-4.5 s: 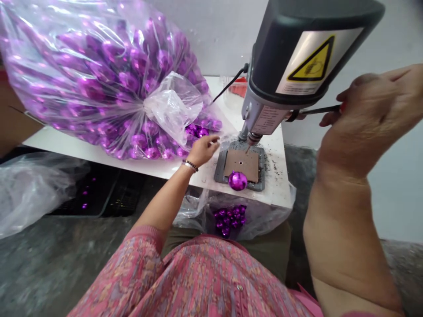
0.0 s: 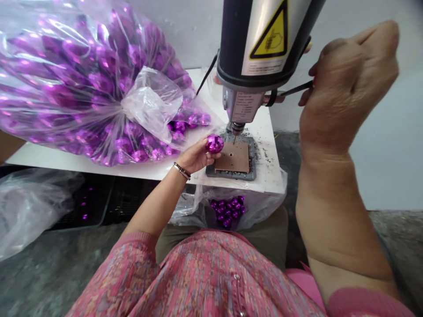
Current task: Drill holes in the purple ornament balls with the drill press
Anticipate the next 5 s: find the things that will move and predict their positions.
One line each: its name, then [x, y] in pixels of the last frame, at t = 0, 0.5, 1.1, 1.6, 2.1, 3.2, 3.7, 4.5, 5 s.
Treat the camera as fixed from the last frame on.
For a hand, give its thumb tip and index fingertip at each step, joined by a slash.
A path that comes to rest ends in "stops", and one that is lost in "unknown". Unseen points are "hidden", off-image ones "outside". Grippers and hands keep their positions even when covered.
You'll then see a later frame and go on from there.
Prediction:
drill press feed lever with red knob: [296, 90] [297, 89] [298, 90] [293, 105] [285, 112] [298, 88] [296, 91] [295, 92] [298, 73]
purple ornament ball: [214, 144] [228, 146] [235, 149] [235, 150] [233, 151] [225, 221] hidden hidden hidden
purple ornament ball: hidden hidden hidden hidden hidden hidden [200, 129] [215, 149] [226, 147]
left hand: [213, 137]/[215, 136] [230, 147]/[227, 144] [230, 157]/[230, 141] [234, 159]/[234, 142] [234, 160]/[234, 142] [190, 129]/[194, 126] [201, 137]/[200, 125] [213, 146]/[217, 142] [229, 153]/[227, 142]
right hand: [338, 40]/[332, 64] [335, 38]/[339, 60] [336, 44]/[339, 69] [304, 100]/[308, 110] [297, 122]/[290, 125] [338, 41]/[324, 76] [336, 52]/[322, 78] [332, 55]/[324, 76] outside/[346, 19]

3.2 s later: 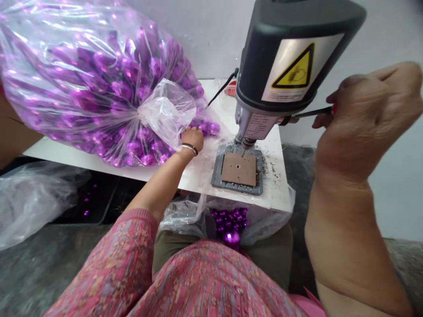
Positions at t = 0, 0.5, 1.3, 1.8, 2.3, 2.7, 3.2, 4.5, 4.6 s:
drill press feed lever with red knob: [315, 112] [313, 114] [311, 115] [315, 97] [312, 112] [309, 125] [303, 130] [311, 117] [311, 117]
purple ornament ball: hidden [209, 137] [223, 159] [233, 158] [239, 161] [240, 162] [241, 162] [239, 173] [239, 181]
left hand: [199, 137]/[203, 135] [209, 145]/[209, 133] [222, 156]/[225, 153] [236, 165]/[235, 153] [240, 170]/[241, 152] [241, 170]/[241, 152] [241, 171]/[243, 154] [235, 184]/[243, 163] [228, 182]/[238, 163]
right hand: [359, 74]/[343, 103] [356, 83]/[341, 105] [352, 85]/[343, 104] [376, 22]/[368, 53] unknown

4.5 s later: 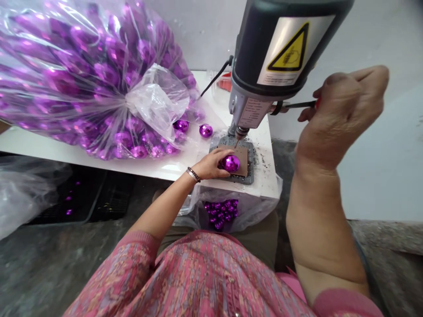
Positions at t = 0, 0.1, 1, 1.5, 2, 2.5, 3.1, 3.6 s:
drill press feed lever with red knob: [299, 105] [299, 105] [299, 105] [304, 91] [304, 88] [303, 85] [293, 119] [285, 125]
purple ornament ball: [206, 131] [206, 131] [209, 132] [221, 150] [228, 151] [233, 153] stops
left hand: [227, 174]/[235, 154] [221, 172]/[230, 154] [210, 139]/[208, 126] [227, 151]/[225, 148] [232, 157]/[229, 151] [235, 161]/[232, 152] stops
right hand: [340, 67]/[332, 93] [337, 74]/[328, 99] [336, 75]/[322, 99] [348, 27]/[345, 57] unknown

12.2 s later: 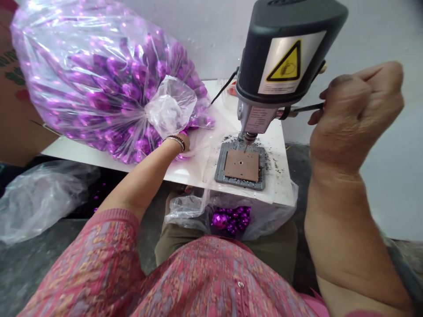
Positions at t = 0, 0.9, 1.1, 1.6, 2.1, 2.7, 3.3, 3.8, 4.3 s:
drill press feed lever with red knob: [307, 108] [309, 110] [311, 105] [313, 92] [313, 94] [304, 121] [299, 126] [309, 106] [308, 108]
purple ornament ball: hidden [236, 155] [239, 156] [244, 157] [248, 158] [246, 157] [242, 158] [240, 160] [237, 215]
left hand: [200, 146]/[199, 141] [233, 165]/[232, 146] [233, 166]/[233, 149] [235, 167]/[241, 153] [241, 167]/[241, 151] [245, 169]/[244, 150] [244, 169]/[245, 151] [244, 173]/[246, 153] [197, 135]/[200, 132]
right hand: [342, 74]/[335, 99] [342, 82]/[336, 100] [342, 61]/[351, 83] [342, 25]/[354, 51] [364, 20]/[362, 55] [316, 123]/[313, 131] [307, 141]/[302, 140] [357, 66]/[337, 98] [351, 70]/[340, 98]

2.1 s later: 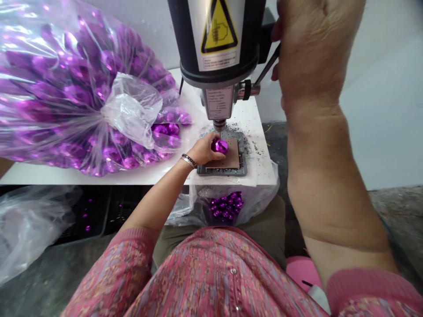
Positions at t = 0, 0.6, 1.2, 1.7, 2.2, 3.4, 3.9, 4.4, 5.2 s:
drill press feed lever with red knob: [267, 67] [263, 99] [262, 105] [265, 81] [264, 84] hidden hidden [266, 69] [260, 105]
purple ornament ball: [221, 148] [218, 147] [215, 149] [213, 151] [216, 209] hidden hidden hidden hidden
purple ornament ball: hidden hidden hidden hidden hidden [212, 148] [215, 146] [221, 147] [222, 147]
left hand: [222, 157]/[220, 140] [226, 158]/[222, 139] [225, 158]/[224, 139] [225, 162]/[224, 141] [171, 132]/[174, 128] [215, 153]/[213, 141] [218, 150]/[216, 144] [224, 154]/[224, 139] [225, 155]/[224, 144]
right hand: outside/[305, 11] [274, 99]/[273, 108] [270, 120]/[268, 120] [301, 25]/[290, 67] [296, 31]/[292, 66] unknown

